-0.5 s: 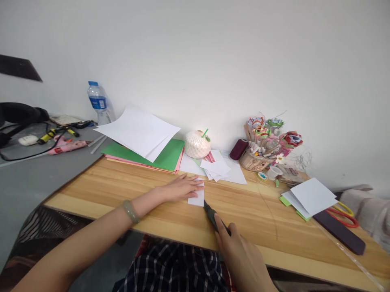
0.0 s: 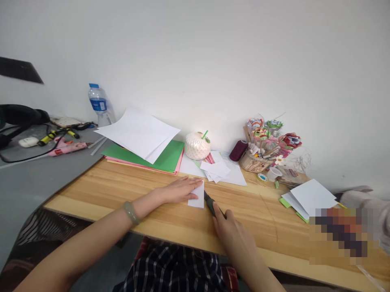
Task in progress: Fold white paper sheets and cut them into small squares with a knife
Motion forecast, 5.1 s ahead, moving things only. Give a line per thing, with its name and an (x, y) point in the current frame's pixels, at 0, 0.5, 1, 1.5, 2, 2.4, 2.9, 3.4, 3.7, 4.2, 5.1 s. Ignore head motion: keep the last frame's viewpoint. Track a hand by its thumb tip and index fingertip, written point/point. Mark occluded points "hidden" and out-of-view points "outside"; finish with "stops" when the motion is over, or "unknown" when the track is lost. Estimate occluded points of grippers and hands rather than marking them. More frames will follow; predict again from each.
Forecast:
dark green craft knife: (213, 208) (212, 192) (258, 203) (263, 196) stops
small folded white paper: (196, 195) (196, 195) (195, 198) (217, 174) (219, 184) hidden hidden hidden hidden hidden hidden
bunch of small white and green paper pieces: (215, 168) (215, 168) (215, 168) (225, 166) (221, 174) (233, 156) (218, 155) (236, 157) (240, 159) (235, 158) (228, 160)
bunch of colored paper strips: (209, 158) (209, 158) (209, 158) (209, 158) (209, 158) (210, 170) (211, 171) (216, 171) (214, 171) (207, 178) (183, 182)
left hand: (198, 198)/(205, 183) (198, 198)/(203, 181) (194, 195)/(199, 182) (212, 174)/(212, 163) (213, 178)/(217, 171) (199, 173)/(210, 174) (205, 172)/(214, 169) (211, 167)/(220, 162) (209, 169)/(215, 167) (214, 167)/(222, 166) (198, 164)/(209, 164)
right hand: (220, 219)/(215, 205) (219, 203)/(217, 191) (265, 213)/(261, 200) (236, 180)/(235, 168) (219, 185)/(215, 171) (230, 163)/(230, 163) (215, 156)/(217, 154) (234, 158)/(235, 158) (239, 163)/(239, 163) (234, 162)/(236, 159) (231, 165)/(232, 161)

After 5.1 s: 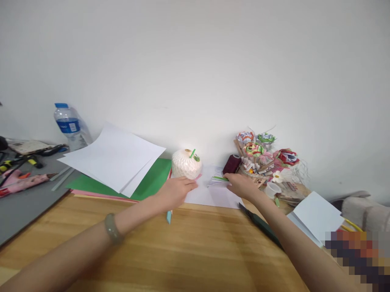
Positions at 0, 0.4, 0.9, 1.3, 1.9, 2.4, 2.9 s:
bunch of small white and green paper pieces: (219, 181) (223, 180) (222, 181) (227, 177) (226, 175) (226, 177) (216, 177)
bunch of colored paper strips: (170, 213) (171, 192) stops
left hand: (185, 190)/(198, 188) (218, 191)/(214, 169) (219, 194)/(215, 172) (216, 217)/(219, 199) (134, 192)/(140, 175) (117, 191)/(124, 177) (121, 168)/(124, 169)
right hand: (224, 186)/(224, 179) (228, 182)/(228, 175) (226, 187)/(227, 177) (231, 181)/(234, 174) (234, 179)/(235, 172) (229, 176)/(233, 170) (216, 185)/(218, 176)

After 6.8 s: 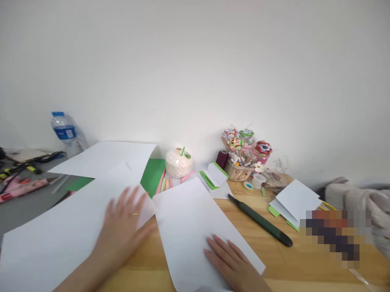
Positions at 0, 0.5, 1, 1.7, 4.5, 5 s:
white paper sheet: (202, 237) (200, 232) (197, 232) (198, 233) (191, 233) (195, 232)
white paper sheet: (70, 239) hidden hidden (116, 158) (155, 160) (155, 160)
right hand: (218, 282)/(203, 251) (216, 274)/(203, 248) (217, 287)/(203, 251) outside/(203, 248) unknown

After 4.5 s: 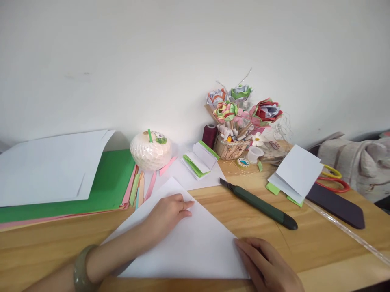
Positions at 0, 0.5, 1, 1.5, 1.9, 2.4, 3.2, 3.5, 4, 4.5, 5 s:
white paper sheet: (177, 241) (179, 244) (180, 243) (180, 240) (179, 242) (177, 247) (177, 248) (176, 246) (175, 247) outside hidden
left hand: (190, 210)/(196, 206) (190, 211)/(196, 206) (188, 208)/(193, 205) (188, 206)/(191, 210) (187, 205)/(187, 209) (185, 210)/(188, 209) (183, 209)/(190, 205) (183, 209)/(191, 205) (184, 209)/(189, 207) (251, 276)/(251, 228) unknown

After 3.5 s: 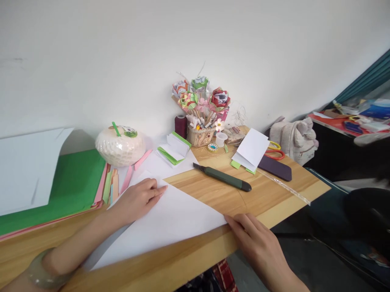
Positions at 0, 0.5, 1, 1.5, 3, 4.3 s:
white paper sheet: (155, 225) (155, 226) (148, 258) hidden hidden outside
left hand: (160, 194)/(168, 190) (161, 194)/(167, 191) (205, 217)/(208, 188) unknown
right hand: (239, 226)/(226, 218) (234, 213)/(230, 211) (242, 206)/(239, 192) unknown

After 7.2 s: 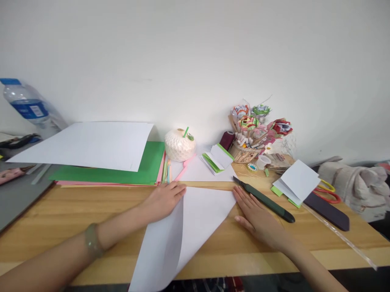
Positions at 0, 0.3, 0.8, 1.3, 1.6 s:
left hand: (174, 195)/(185, 192) (180, 191)/(184, 190) (178, 193)/(182, 192) (181, 198)/(184, 194) (181, 197)/(184, 194)
right hand: (233, 216)/(232, 191) (207, 217)/(202, 193) outside/(171, 229) (227, 235)/(223, 200) (221, 251)/(218, 205)

